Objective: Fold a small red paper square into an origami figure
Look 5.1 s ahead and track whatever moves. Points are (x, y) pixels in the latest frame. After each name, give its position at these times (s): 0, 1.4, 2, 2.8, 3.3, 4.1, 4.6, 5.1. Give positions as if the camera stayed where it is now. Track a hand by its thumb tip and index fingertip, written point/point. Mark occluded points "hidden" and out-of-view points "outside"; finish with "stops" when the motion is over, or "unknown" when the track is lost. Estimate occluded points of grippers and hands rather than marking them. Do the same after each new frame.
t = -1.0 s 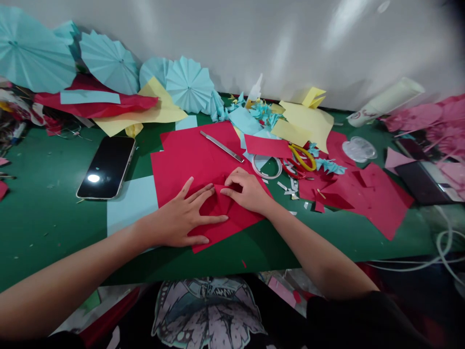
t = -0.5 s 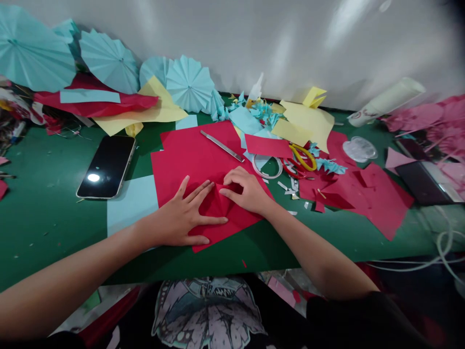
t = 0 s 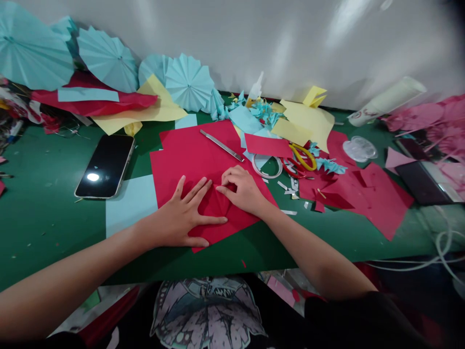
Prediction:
left hand: (212, 244)/(228, 220) (211, 245)/(227, 221) (210, 247)/(224, 209) (211, 246)/(226, 212) (211, 246)/(225, 212) (209, 244)/(222, 203) (209, 249)/(226, 217) (209, 249)/(228, 217)

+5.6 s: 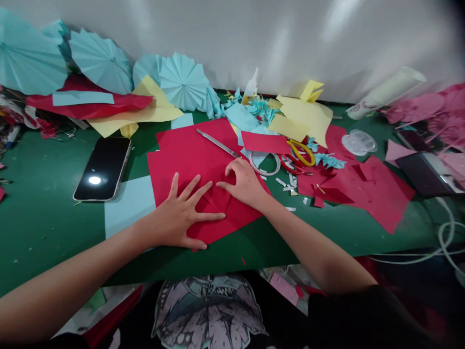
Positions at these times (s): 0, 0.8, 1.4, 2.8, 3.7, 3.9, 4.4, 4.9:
right hand: (217, 183)/(228, 178) (217, 199)/(222, 180) (221, 208)/(220, 180) (223, 168)/(227, 165) (225, 187)/(220, 187) (229, 177)/(222, 180) (227, 177)/(226, 164) (228, 178)/(225, 172)

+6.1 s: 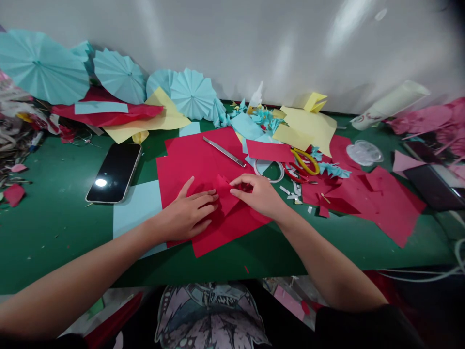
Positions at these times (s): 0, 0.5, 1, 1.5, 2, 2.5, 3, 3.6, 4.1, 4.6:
left hand: (211, 219)/(219, 211) (210, 218)/(219, 206) (219, 214)/(216, 204) (221, 218)/(217, 200) (222, 217)/(217, 199) (222, 219)/(215, 201) (218, 216)/(220, 210) (220, 240)/(223, 212) (220, 237)/(222, 213) (220, 236)/(218, 217)
right hand: (231, 189)/(228, 187) (233, 192)/(225, 178) (233, 205)/(223, 183) (229, 202)/(220, 186) (229, 202)/(217, 184) (229, 208)/(213, 177) (228, 205)/(215, 181) (232, 207)/(219, 188) (227, 203)/(220, 186) (225, 202)/(218, 185)

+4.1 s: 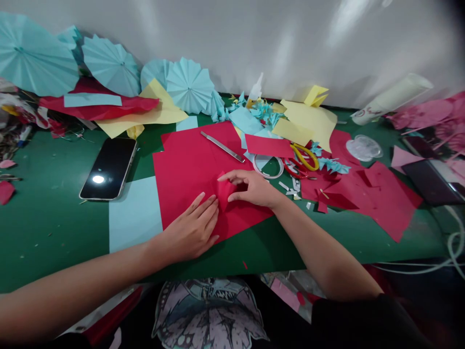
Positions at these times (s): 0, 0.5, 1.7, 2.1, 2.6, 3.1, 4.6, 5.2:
right hand: (226, 199)/(218, 182) (223, 198)/(216, 181) (225, 194)/(218, 175) (228, 202)/(214, 176) (227, 197)/(215, 180) (222, 194)/(216, 179) (219, 193)/(223, 184) (217, 189)/(226, 189)

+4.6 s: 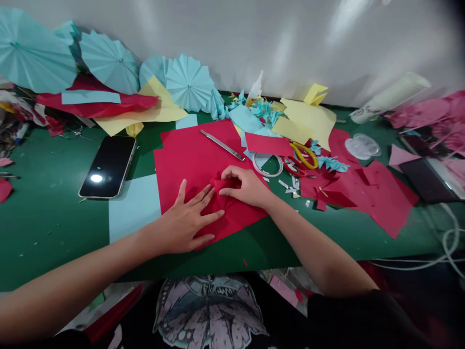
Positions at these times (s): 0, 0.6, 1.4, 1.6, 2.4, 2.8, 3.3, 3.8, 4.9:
left hand: (215, 234)/(225, 213) (211, 234)/(227, 209) (210, 237)/(227, 216) (210, 238)/(227, 209) (210, 238)/(226, 210) (210, 239)/(226, 212) (206, 238)/(224, 209) (207, 237)/(224, 214) (212, 233)/(223, 214)
right hand: (219, 192)/(223, 182) (218, 187)/(226, 187) (216, 182)/(227, 186) (215, 181)/(226, 185) (216, 179)/(224, 184) (214, 181)/(225, 185) (213, 181)/(223, 185) (208, 179)/(222, 184) (207, 179)/(220, 184)

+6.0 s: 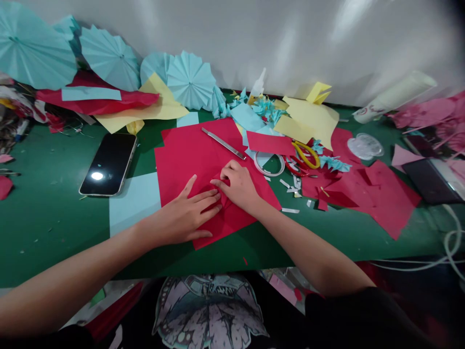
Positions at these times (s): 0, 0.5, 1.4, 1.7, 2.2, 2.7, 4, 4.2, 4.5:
small folded red origami paper: (224, 198) (223, 197) (223, 196) (223, 196) (222, 193) (223, 194) (225, 192) (225, 189) (224, 188)
right hand: (209, 177)/(222, 183) (217, 178)/(224, 183) (212, 179)/(224, 182) (210, 177)/(223, 180) (215, 174)/(223, 178) (223, 184)/(227, 180) (224, 185)/(229, 184) (221, 198)/(228, 185) (225, 193)/(233, 182)

